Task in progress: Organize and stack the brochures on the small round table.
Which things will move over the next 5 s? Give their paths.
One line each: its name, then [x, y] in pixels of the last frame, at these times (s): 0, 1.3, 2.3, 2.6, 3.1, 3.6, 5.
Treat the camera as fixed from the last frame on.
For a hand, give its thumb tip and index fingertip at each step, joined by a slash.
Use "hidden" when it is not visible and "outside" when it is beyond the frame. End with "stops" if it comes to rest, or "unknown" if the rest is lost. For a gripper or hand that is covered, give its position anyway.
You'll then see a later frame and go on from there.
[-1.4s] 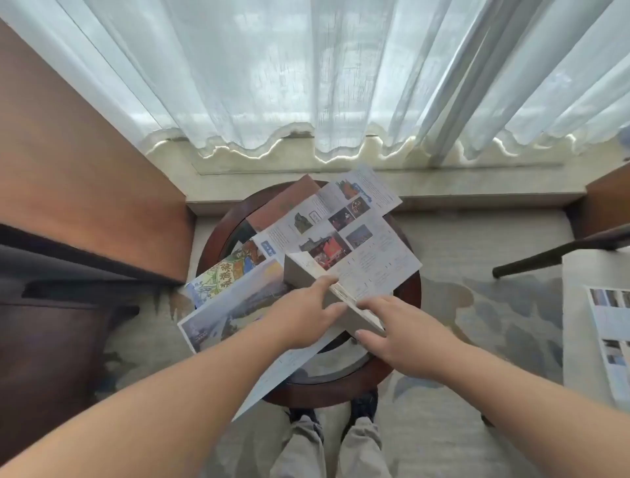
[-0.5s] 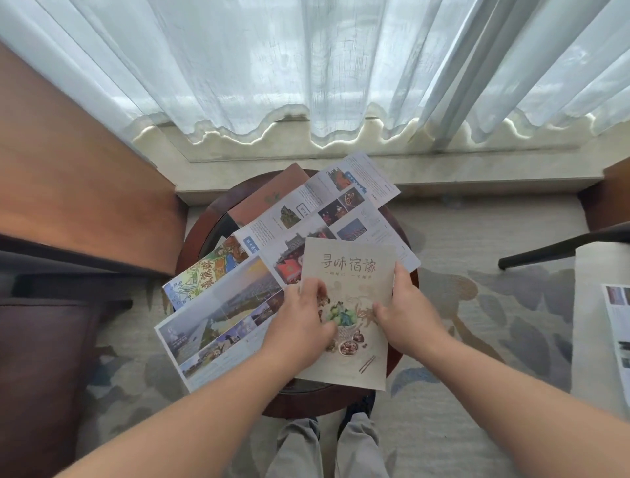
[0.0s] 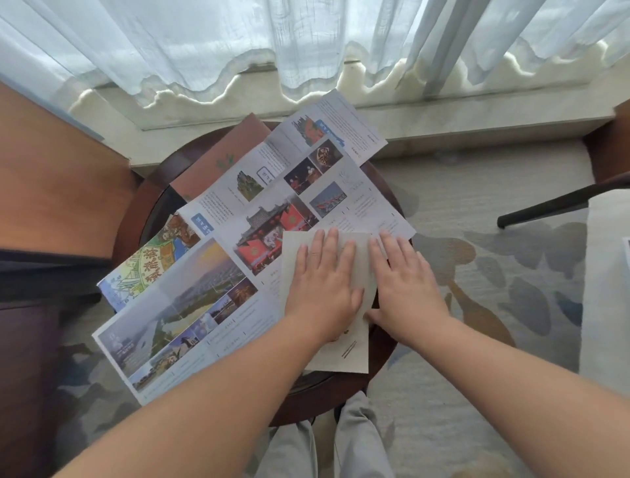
cream food brochure: [327, 301] [322, 299] [322, 304] [325, 303] [367, 358] stops
light blue brochure with horse statue cover: [246, 271] [246, 271] [257, 283] [244, 284] [220, 277] [250, 233] [206, 251]
left hand: [358, 282]/[347, 235] [328, 321]/[313, 272] [235, 228]/[226, 242] [233, 212]/[214, 225] [229, 163]/[187, 186] [182, 260]/[153, 236] [167, 220]/[170, 195]
right hand: [359, 304]/[374, 231] [350, 356]/[349, 265] [302, 349]/[278, 282] [284, 352]/[275, 284] [228, 294]/[240, 266] [315, 233]/[305, 250] [264, 223]/[279, 189]

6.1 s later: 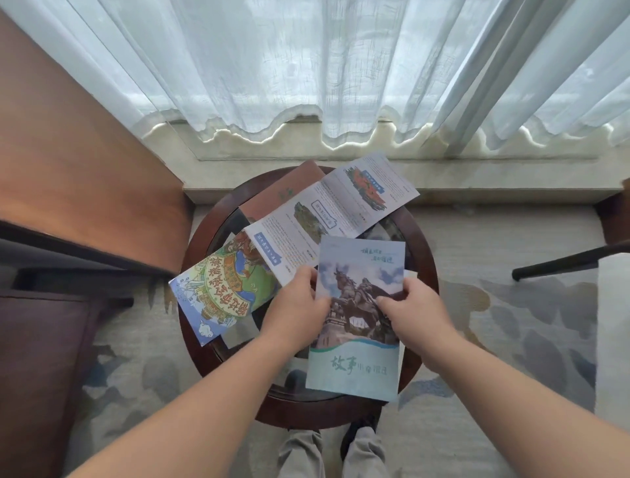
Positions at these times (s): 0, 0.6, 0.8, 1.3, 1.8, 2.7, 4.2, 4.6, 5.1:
light blue brochure with horse statue cover: [358, 315] [368, 321] [373, 322] [365, 321] [365, 318] [358, 340] stops
colorful cartoon fold-out brochure: [295, 232] [295, 232] [295, 232] [295, 232] [295, 232] [298, 240] [258, 307] [273, 308] [265, 307]
left hand: [327, 285]/[322, 283] [340, 300]/[335, 273] [368, 298]/[364, 262] [383, 333]/[375, 296] [377, 363]/[370, 316] [263, 224]/[255, 239] [220, 303]/[207, 292] [273, 297]/[259, 265] [240, 297]/[211, 263]
right hand: [378, 293]/[382, 291] [384, 319]/[409, 271] [385, 318]/[394, 266] [388, 326]/[393, 264] [375, 347]/[384, 276] [293, 309]/[316, 246] [278, 313]/[283, 257] [283, 333]/[275, 271] [281, 340]/[274, 271]

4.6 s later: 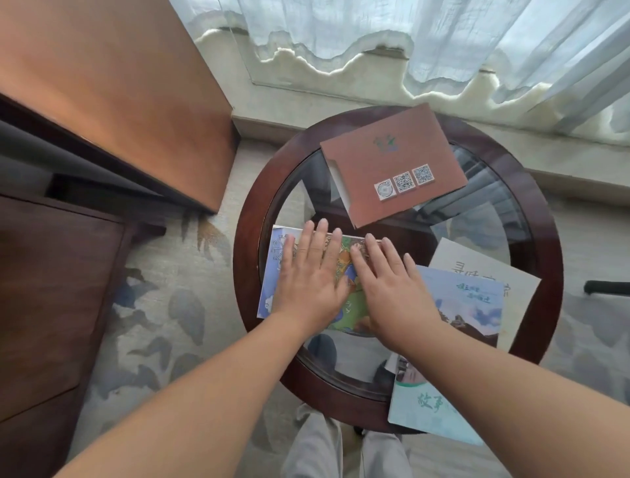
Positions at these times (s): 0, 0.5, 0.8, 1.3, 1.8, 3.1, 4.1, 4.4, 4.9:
colorful cartoon fold-out brochure: [340, 281] [332, 279] [324, 280] [322, 280] [331, 282] [330, 280] [316, 293] [317, 289] [325, 283]
cartoon brochure sleeve with brown back: [394, 165] [394, 165] [394, 165] [394, 165] [394, 165] [394, 165] [397, 156] [405, 152] [441, 120]
left hand: [347, 271]/[335, 228] [310, 264]/[277, 213] [289, 260]/[266, 217] [275, 217]/[264, 230] [306, 264]/[295, 225] [311, 262]/[280, 217] [297, 270]/[271, 270] [302, 262]/[277, 261] [322, 225]/[313, 197]
right hand: [351, 314]/[355, 240] [349, 323]/[355, 240] [348, 321]/[355, 238] [347, 320]/[354, 238] [348, 319]/[354, 237] [357, 329]/[358, 244] [330, 200]/[377, 141] [374, 183]/[377, 177] [501, 132]/[478, 124]

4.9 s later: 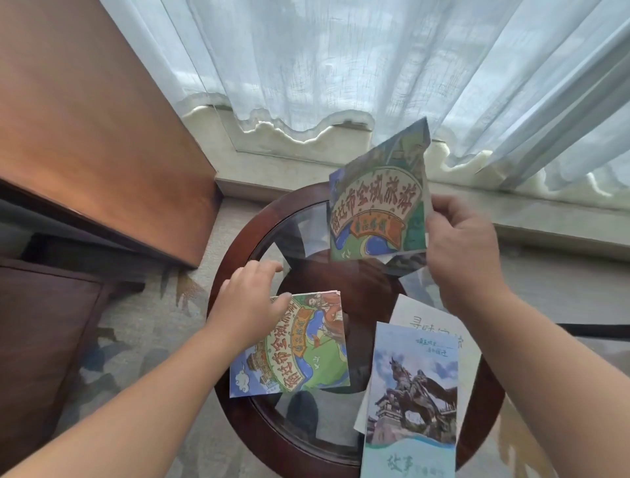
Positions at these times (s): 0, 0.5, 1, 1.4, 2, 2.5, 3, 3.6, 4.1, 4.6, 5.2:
colorful cartoon fold-out brochure: [293, 343] [296, 358] [296, 358] [288, 345] [310, 336] [392, 294] [337, 317] [361, 285] [360, 275] [301, 284] [305, 289]
cartoon brochure sleeve with brown back: [380, 202] [335, 265] [296, 264] [270, 238] [267, 229] [272, 240] [295, 261] [302, 278] [310, 286] [300, 286] [305, 290]
left hand: [289, 287]/[282, 261] [332, 312]/[303, 244] [282, 292]/[290, 278] [241, 257]/[236, 279] [234, 250]/[238, 269] [266, 260]/[262, 284] [297, 281]/[291, 301] [318, 295]/[313, 297] [325, 326]/[311, 314] [276, 287]/[252, 267] [304, 302]/[292, 254]
right hand: [427, 212]/[409, 206] [365, 285]/[359, 273] [345, 284]/[332, 276] [318, 330]/[325, 285] [364, 327]/[358, 321] [428, 341]/[426, 325] [360, 321]/[359, 328] [347, 306]/[338, 300] [373, 292]/[371, 294] [343, 284]/[342, 285] [335, 304]/[339, 246]

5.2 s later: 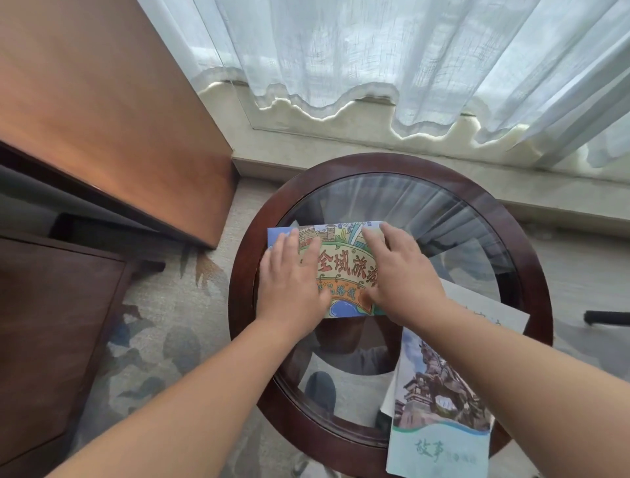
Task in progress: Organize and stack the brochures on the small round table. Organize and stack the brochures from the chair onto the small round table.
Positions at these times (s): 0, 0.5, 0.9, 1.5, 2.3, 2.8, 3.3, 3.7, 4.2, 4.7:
left hand: [328, 282]/[315, 232] [348, 271]/[334, 229] [325, 269]/[300, 228] [317, 276]/[299, 230] [427, 371]/[427, 326] outside/[527, 434] outside outside outside outside
right hand: [361, 285]/[366, 223] [339, 296]/[351, 226] [328, 264]/[339, 220] [327, 275]/[334, 233] [464, 396]/[473, 345] outside unknown

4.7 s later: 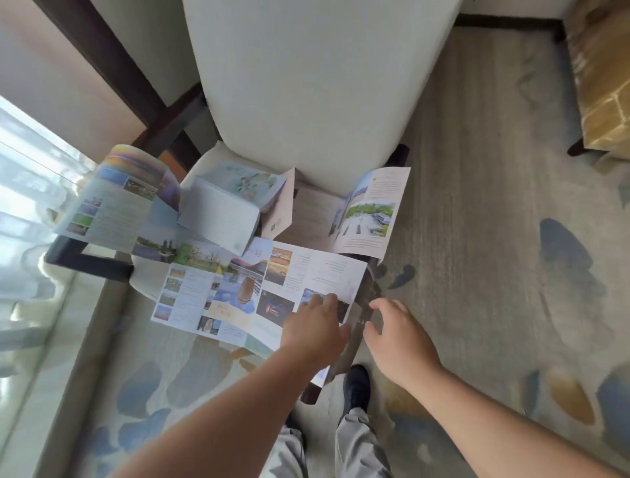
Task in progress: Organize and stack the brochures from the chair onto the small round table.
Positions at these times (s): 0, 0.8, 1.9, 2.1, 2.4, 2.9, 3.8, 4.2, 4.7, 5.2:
pink brochure with liquor jar cover: [295, 301] [312, 310] [269, 313] [275, 309] [260, 316] [270, 297] [274, 294] [258, 284] [208, 284] [189, 293]
left hand: [349, 320]/[332, 302] [320, 313]/[326, 297] [196, 321]/[222, 295] [181, 326]/[211, 292] [159, 323]/[199, 285] [165, 307]/[188, 281] [213, 315]/[225, 288] [147, 298]/[148, 285] [69, 338]/[107, 306] [44, 405]/[6, 359]
right hand: [368, 316]/[369, 298] [381, 323]/[379, 305] [309, 311]/[320, 272] [350, 288]/[356, 271] [360, 285]/[343, 289] [332, 281]/[319, 288] [271, 286]/[303, 243] [228, 289]/[208, 278] [186, 319]/[107, 331] [155, 315]/[125, 301]

